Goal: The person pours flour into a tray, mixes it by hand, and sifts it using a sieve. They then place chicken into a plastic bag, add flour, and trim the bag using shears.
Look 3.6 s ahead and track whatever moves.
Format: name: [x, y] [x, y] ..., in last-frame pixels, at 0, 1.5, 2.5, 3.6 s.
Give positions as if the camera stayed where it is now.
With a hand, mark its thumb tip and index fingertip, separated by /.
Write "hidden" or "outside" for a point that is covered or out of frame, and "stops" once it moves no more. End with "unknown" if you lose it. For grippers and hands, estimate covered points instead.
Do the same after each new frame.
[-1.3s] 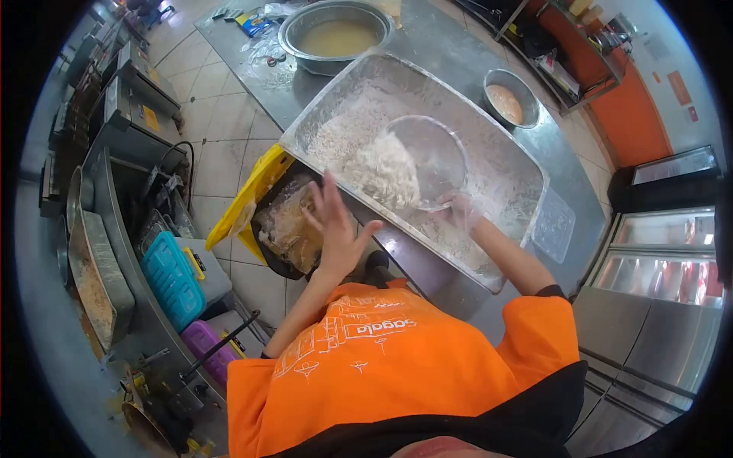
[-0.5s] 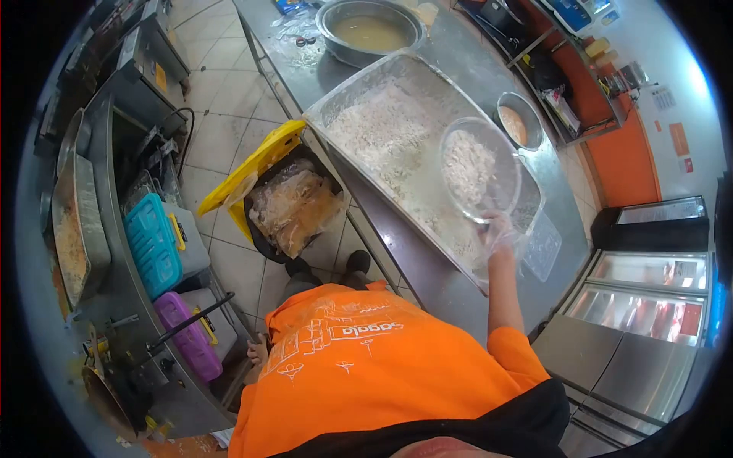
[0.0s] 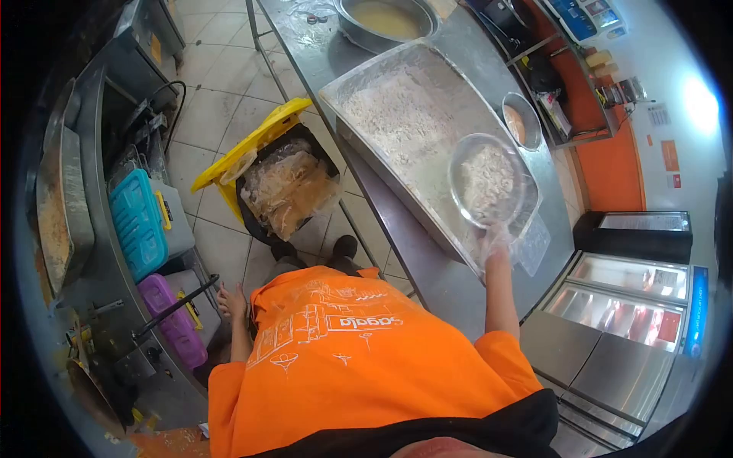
round metal sieve: [488, 181] [346, 152] [302, 165] [415, 103]
left hand: [238, 285]/[220, 284] [230, 303]/[216, 298] [227, 300]/[216, 295] [402, 187]/[370, 159]
right hand: [485, 223]/[485, 218] [398, 201]/[396, 190] [315, 189]/[324, 173] [449, 135]/[449, 96]

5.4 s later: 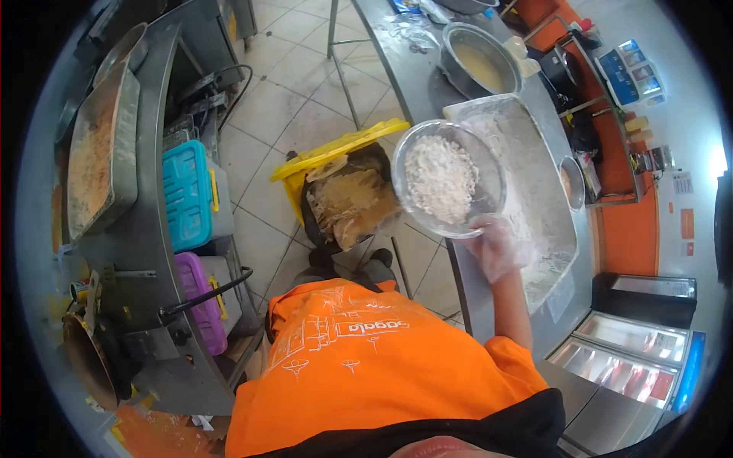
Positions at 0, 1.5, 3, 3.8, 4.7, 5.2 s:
round metal sieve: [449, 179] [470, 197] [515, 169] [497, 160] [502, 192] [479, 144]
left hand: [267, 314]/[266, 310] [337, 218]/[327, 204] [452, 144]/[430, 116] [432, 150]/[411, 133] [484, 213]/[473, 175] [479, 206]/[471, 166]
right hand: [480, 223]/[475, 208] [515, 225]/[500, 220] [533, 189]/[538, 163] [530, 174]/[514, 156] [503, 229]/[521, 200] [483, 174]/[477, 165]

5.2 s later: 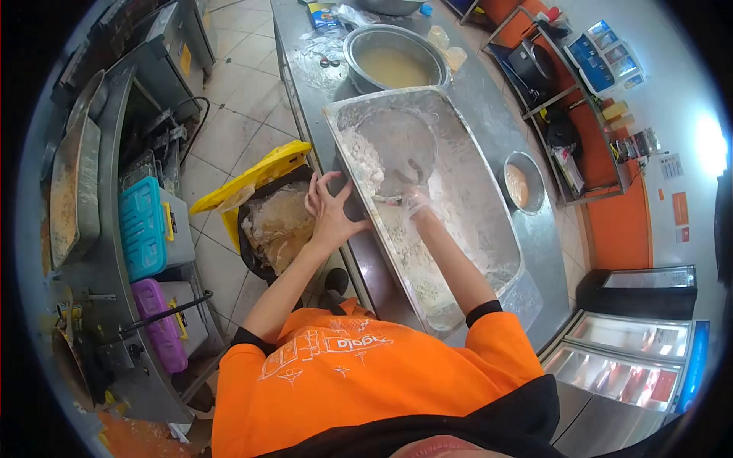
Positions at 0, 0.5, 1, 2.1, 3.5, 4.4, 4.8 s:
round metal sieve: [389, 153] [426, 170] [436, 178] [275, 206] [404, 141] [435, 195] [438, 227]
left hand: [372, 225]/[356, 183] [241, 272]/[224, 252] [238, 364]/[233, 357] [216, 364]/[217, 361] [227, 280]/[222, 266] [220, 324]/[209, 313] [229, 328]/[211, 316]
right hand: [395, 187]/[393, 177] [426, 210]/[421, 208] [443, 218]/[437, 217] [305, 226]/[282, 204] [449, 155]/[412, 143] [478, 198]/[452, 179] [476, 241]/[451, 214]

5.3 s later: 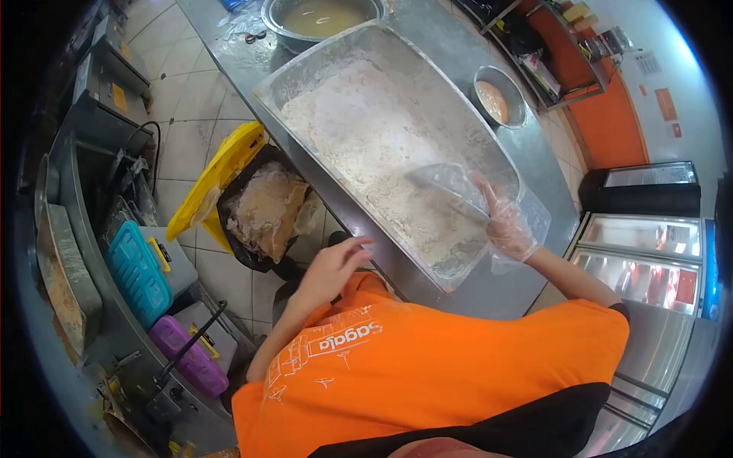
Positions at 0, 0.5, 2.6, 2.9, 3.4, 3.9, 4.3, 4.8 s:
round metal sieve: [449, 192] [427, 212] [410, 190] [423, 126] [396, 112] [414, 127] [426, 133] [245, 205]
left hand: [362, 253]/[363, 246] [388, 244]/[385, 245] [315, 231]/[325, 231] [242, 278]/[243, 269] [246, 345]/[245, 342] [213, 318]/[214, 314] [216, 323]/[218, 319] [220, 329]/[222, 325]
right hand: [485, 213]/[473, 175] [471, 225]/[445, 216] [454, 206]/[435, 188] [438, 173]/[434, 168] [422, 158]/[419, 148] [420, 171]/[417, 169] [432, 187]/[432, 187] [292, 232]/[257, 202]

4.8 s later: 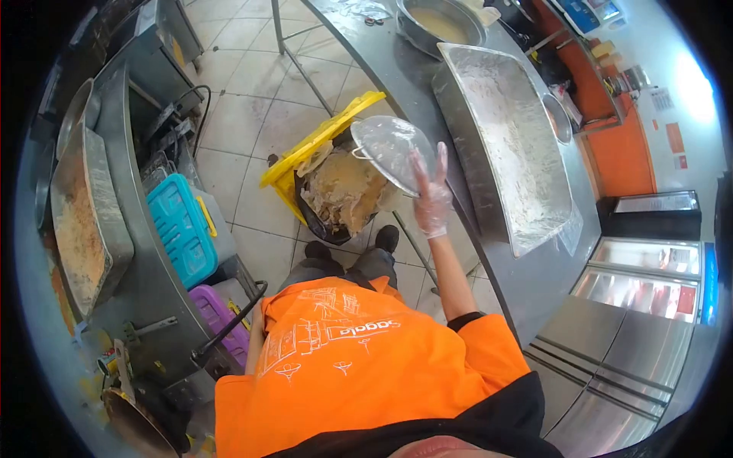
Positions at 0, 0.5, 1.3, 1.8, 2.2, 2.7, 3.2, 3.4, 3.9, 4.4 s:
round metal sieve: [395, 155] [425, 128] [577, 195] [593, 202] [588, 157] [347, 49] [233, 90] [221, 113] [160, 158] hidden
yellow lidded trash bin: [332, 177] [332, 177] [334, 176] [226, 67] stops
left hand: [269, 304]/[271, 301] [249, 263]/[237, 254] [352, 228]/[343, 203] [293, 250]/[270, 234] [299, 247]/[288, 262] [238, 245]/[235, 241] [219, 201]/[217, 200] [219, 201]/[218, 200] [300, 232]/[299, 232] [355, 219]/[355, 224]
right hand: [432, 187]/[420, 151] [441, 169]/[466, 133] [569, 232]/[563, 231] [584, 230]/[586, 222] [572, 192]/[577, 177] [362, 85]/[360, 83] [252, 101]/[250, 107] [236, 121]/[235, 126] [159, 146]/[161, 148] [251, 162]/[250, 162]

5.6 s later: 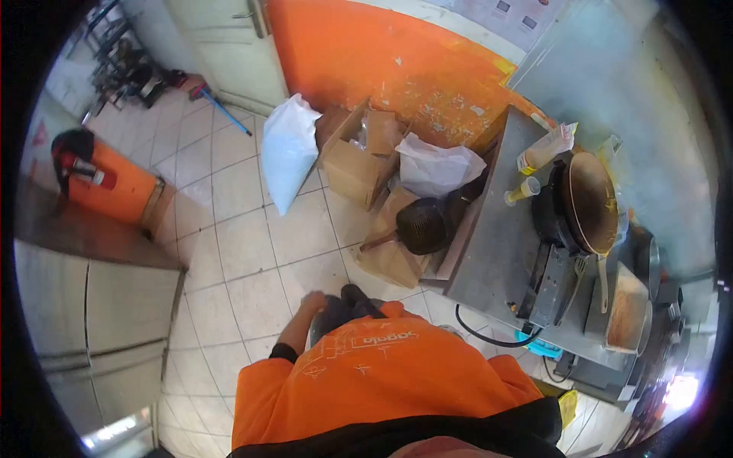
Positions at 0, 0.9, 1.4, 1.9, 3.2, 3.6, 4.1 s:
small plastic bag of white flour: hidden hidden hidden [365, 136] outside outside outside
left hand: [326, 303]/[324, 300] [355, 152]/[354, 152] [359, 142]/[355, 143] [354, 132]/[351, 131] outside outside outside
right hand: [438, 343]/[433, 335] [306, 342]/[305, 345] [421, 246]/[436, 243] [364, 275]/[382, 286] outside outside outside

